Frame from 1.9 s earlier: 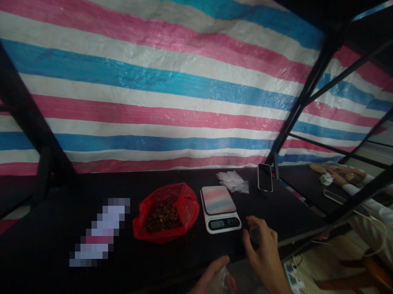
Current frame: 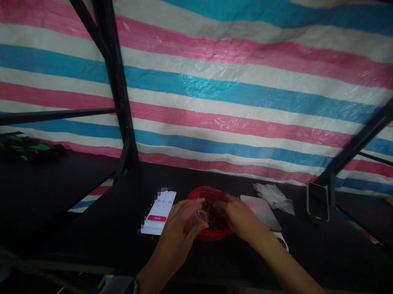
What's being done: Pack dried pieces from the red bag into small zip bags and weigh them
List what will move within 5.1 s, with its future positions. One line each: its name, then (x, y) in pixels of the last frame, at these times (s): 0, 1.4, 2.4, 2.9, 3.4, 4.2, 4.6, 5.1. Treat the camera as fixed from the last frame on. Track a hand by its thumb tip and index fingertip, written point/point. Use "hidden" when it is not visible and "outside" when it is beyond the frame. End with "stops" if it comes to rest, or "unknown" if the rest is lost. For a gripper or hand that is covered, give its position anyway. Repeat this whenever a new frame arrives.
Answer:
small clear zip bag: (197, 219) (193, 217) (187, 222) (206, 219) (206, 213) (196, 218) (199, 224) (199, 220)
small clear plastic scoop cup: hidden hidden (211, 209) (221, 199) (214, 202) (214, 203) (215, 210) (215, 205)
left hand: (199, 218)/(204, 205) (196, 215)/(188, 199) (188, 209)/(184, 207) (210, 221)/(200, 206) (212, 213)/(205, 198) (203, 211)/(195, 202) (203, 209)/(199, 208) (206, 213)/(193, 203)
right hand: (228, 214)/(212, 207) (217, 209)/(213, 211) (209, 207)/(211, 208) (223, 194)/(222, 197) (214, 203)/(213, 196) (215, 204)/(211, 200) (211, 212)/(206, 206) (218, 199)/(216, 198)

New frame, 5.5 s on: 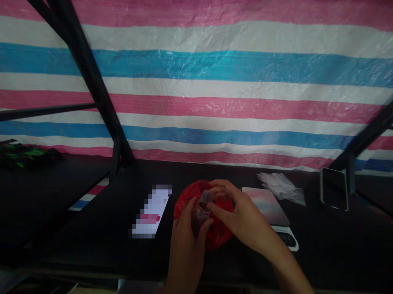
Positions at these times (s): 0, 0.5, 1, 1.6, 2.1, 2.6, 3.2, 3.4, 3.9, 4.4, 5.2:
small clear zip bag: (200, 216) (195, 219) (191, 233) (191, 226) (199, 222) (202, 220) (168, 227) (155, 237) (195, 218) (183, 238) (198, 227)
small clear plastic scoop cup: (206, 198) (215, 186) (206, 203) (206, 204) (209, 205) (216, 200) (217, 211) (226, 207) (219, 204) (215, 205) (206, 208)
left hand: (205, 215)/(195, 198) (202, 216)/(192, 201) (195, 226)/(192, 216) (197, 220)/(186, 207) (205, 219)/(194, 202) (207, 218)/(199, 202) (173, 206)/(173, 207) (154, 212)/(155, 214) (196, 202)/(189, 189) (190, 231)/(186, 225) (206, 217)/(200, 210)
right hand: (210, 202)/(208, 185) (215, 194)/(212, 177) (203, 209)/(197, 199) (211, 198)/(207, 193) (209, 210)/(202, 192) (216, 206)/(212, 193) (214, 215)/(206, 204) (223, 211)/(215, 200) (218, 208)/(213, 201) (209, 202)/(209, 197) (206, 203)/(203, 192)

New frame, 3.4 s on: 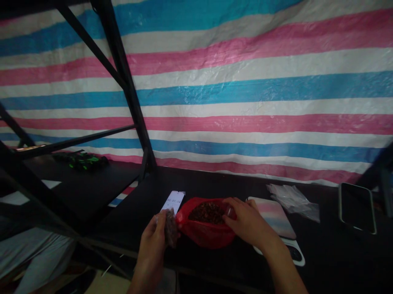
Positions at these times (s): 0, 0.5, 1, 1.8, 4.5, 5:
small clear zip bag: (170, 228) (200, 216) (191, 232) (204, 226) (269, 215) (270, 215)
small clear plastic scoop cup: (230, 212) (223, 209) (218, 209) (210, 209) hidden hidden
left hand: (170, 207)/(171, 211) (200, 202)/(197, 193) (196, 227)/(194, 223) (211, 218)/(206, 212) unknown
right hand: (226, 215)/(220, 205) (222, 212)/(217, 205) (215, 206)/(216, 203) (210, 204)/(208, 196) (281, 196)/(276, 200) (277, 198)/(278, 205)

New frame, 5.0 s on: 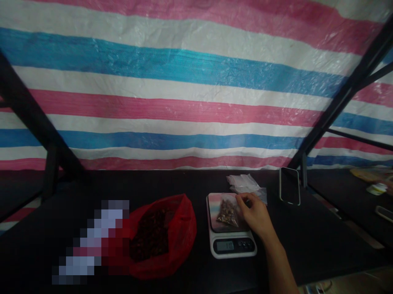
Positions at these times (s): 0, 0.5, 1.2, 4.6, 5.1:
small clear zip bag: (228, 212) (209, 220) (168, 243) (201, 228) (166, 245)
right hand: (235, 193)/(235, 199) (217, 196)/(219, 201) (160, 210)/(161, 210) (201, 197)/(204, 203) (158, 209)/(156, 210)

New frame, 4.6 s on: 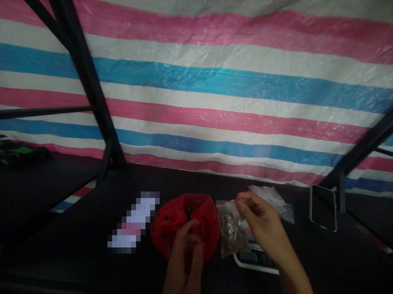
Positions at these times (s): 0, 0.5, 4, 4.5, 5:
small clear zip bag: (232, 229) (194, 240) (195, 240) (169, 236) (165, 229)
left hand: (192, 236)/(192, 221) (184, 227)/(193, 229) unknown
right hand: (233, 199)/(233, 207) (189, 205)/(186, 205) (193, 250)/(191, 257) (194, 213)/(198, 219) (199, 218)/(194, 212)

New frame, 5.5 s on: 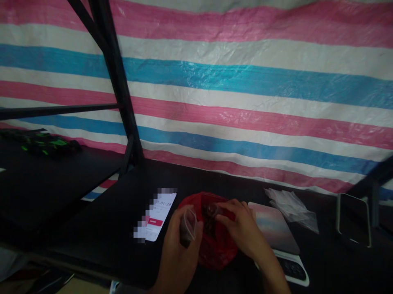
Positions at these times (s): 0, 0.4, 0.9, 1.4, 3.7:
small clear zip bag: (188, 225) (198, 229) (199, 228) (199, 228) (270, 227)
small clear plastic scoop cup: (212, 211) (212, 220) (212, 218) (211, 218) (206, 215)
left hand: (197, 218)/(192, 210) (203, 221)/(201, 217) (202, 226)/(202, 213) (200, 229)/(198, 209) unknown
right hand: (219, 215)/(213, 206) (217, 231)/(209, 214) (223, 224)/(208, 216) (219, 222)/(206, 216) (288, 211)/(280, 210)

